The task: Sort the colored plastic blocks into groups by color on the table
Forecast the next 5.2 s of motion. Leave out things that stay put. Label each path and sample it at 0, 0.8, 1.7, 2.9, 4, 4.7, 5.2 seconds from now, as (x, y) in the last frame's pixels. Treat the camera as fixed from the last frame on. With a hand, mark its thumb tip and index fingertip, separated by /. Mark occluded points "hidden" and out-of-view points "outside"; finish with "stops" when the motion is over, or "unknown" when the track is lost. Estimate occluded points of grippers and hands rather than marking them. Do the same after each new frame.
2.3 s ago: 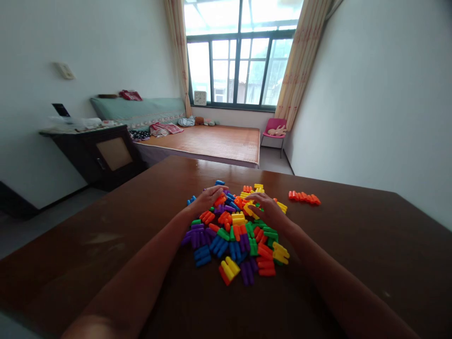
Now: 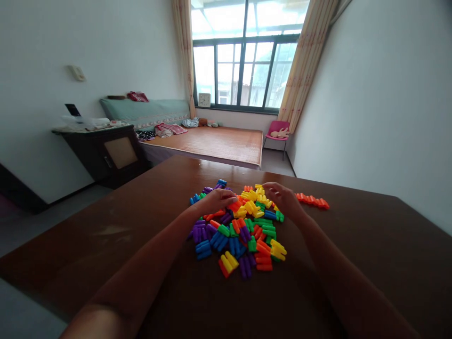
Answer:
orange plastic block: (234, 206) (302, 191) hidden hidden hidden hidden hidden
orange plastic block: hidden hidden (222, 212) (305, 193) hidden hidden hidden
orange plastic block: hidden hidden hidden hidden (244, 224) (249, 216) (267, 222)
left hand: (238, 201)/(238, 204) (235, 190)/(235, 187) (219, 215)/(223, 211) (230, 188)/(229, 181) (212, 211)/(215, 204) (227, 217)/(233, 211) (209, 210)/(216, 207)
right hand: (268, 193)/(263, 187) (297, 193)/(297, 185) (279, 191)/(276, 183) (308, 197)/(308, 190) (248, 223)/(252, 218) (251, 215)/(250, 207) (270, 225)/(265, 215)

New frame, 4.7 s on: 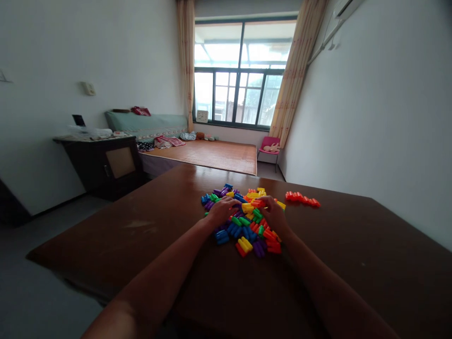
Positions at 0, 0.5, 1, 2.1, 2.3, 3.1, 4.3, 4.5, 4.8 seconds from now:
orange plastic block: (259, 203) (272, 212) (319, 195) (314, 203) stops
orange plastic block: hidden hidden (234, 207) (235, 204) (239, 201) (238, 209) (255, 210) (253, 205) (254, 202)
left hand: (239, 209)/(243, 205) (222, 205)/(227, 203) (229, 209)/(231, 207) (234, 208)/(231, 199) (239, 202)/(233, 199) (240, 215)/(238, 208) (246, 214)/(247, 207) (250, 208)/(247, 204) (248, 210)/(245, 199)
right hand: (259, 206)/(257, 201) (274, 216)/(269, 209) (314, 196)/(315, 190) (240, 204)/(233, 198) (240, 204)/(236, 192) (243, 208)/(239, 205) (263, 215)/(255, 206) (254, 212)/(249, 201) (253, 206)/(250, 198)

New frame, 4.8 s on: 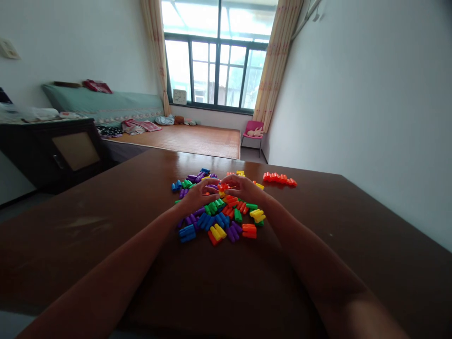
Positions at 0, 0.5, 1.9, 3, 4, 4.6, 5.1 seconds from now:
orange plastic block: (225, 187) (299, 178) (289, 180) (289, 180) hidden hidden hidden
orange plastic block: hidden hidden (228, 213) (220, 211) (251, 197) (266, 190) (269, 188)
left hand: (220, 197)/(218, 185) (217, 194)/(217, 188) (213, 195)/(216, 191) (209, 203)/(213, 204) stops
right hand: (226, 192)/(223, 183) (293, 177)/(299, 174) (233, 204)/(228, 196) (226, 220)/(221, 212) unknown

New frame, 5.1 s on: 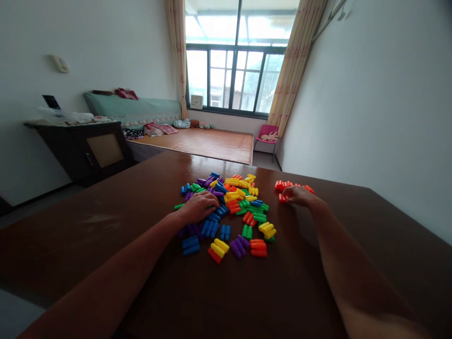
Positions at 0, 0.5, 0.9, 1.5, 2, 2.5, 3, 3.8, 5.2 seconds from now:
orange plastic block: (249, 219) (249, 219) (252, 219) (265, 192) (294, 199) stops
orange plastic block: (234, 206) (234, 206) (234, 206) (234, 206) (234, 206) (233, 205) (225, 193) (305, 197) (303, 203)
left hand: (216, 208)/(219, 210) (216, 208)/(219, 210) (217, 208)/(220, 210) (215, 207)/(219, 209) (215, 207)/(218, 209) (214, 204)/(219, 205) (222, 200)/(219, 198) (223, 204)/(225, 201) (222, 207)/(226, 205)

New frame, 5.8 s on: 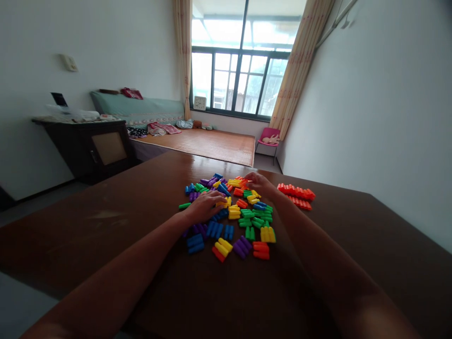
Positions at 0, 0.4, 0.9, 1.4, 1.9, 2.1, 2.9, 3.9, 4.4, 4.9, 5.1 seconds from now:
orange plastic block: (244, 181) (288, 188) (284, 196) (283, 196) (283, 196) (283, 196) hidden hidden hidden hidden hidden
orange plastic block: (239, 192) (239, 192) (239, 192) (239, 192) (234, 192) (246, 192) (295, 193) (305, 188) (305, 201) hidden hidden
right hand: (244, 185)/(242, 179) (289, 189)/(292, 188) (285, 193)/(291, 197) (252, 192)/(250, 190) (234, 195)/(233, 193) (245, 191)/(244, 185) (292, 197)/(288, 188) (302, 191)/(301, 188) (306, 206)/(306, 201) unknown

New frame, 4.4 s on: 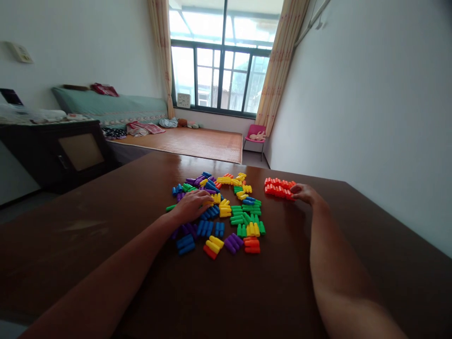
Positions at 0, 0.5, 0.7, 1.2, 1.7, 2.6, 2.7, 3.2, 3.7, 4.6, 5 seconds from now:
orange plastic block: (251, 245) (251, 245) (251, 245) (247, 239) (284, 179) (297, 198) (297, 198) (297, 198) hidden hidden hidden
yellow plastic block: (214, 244) (214, 244) (214, 244) (215, 245) (212, 202) (210, 201) (211, 204) (215, 209) (275, 200) (271, 206) (271, 206)
yellow plastic block: hidden hidden hidden hidden (254, 207) (254, 207) (254, 207) (254, 207) (254, 207) (263, 194) (279, 205)
left hand: (212, 205)/(215, 203) (212, 205)/(215, 203) (211, 205)/(215, 203) (212, 256)/(224, 245) (212, 208)/(213, 201) (215, 208)/(216, 203) (217, 209)/(217, 205) (216, 210)/(219, 197) (215, 206)/(219, 203) (213, 202)/(217, 202) (213, 204)/(216, 205)

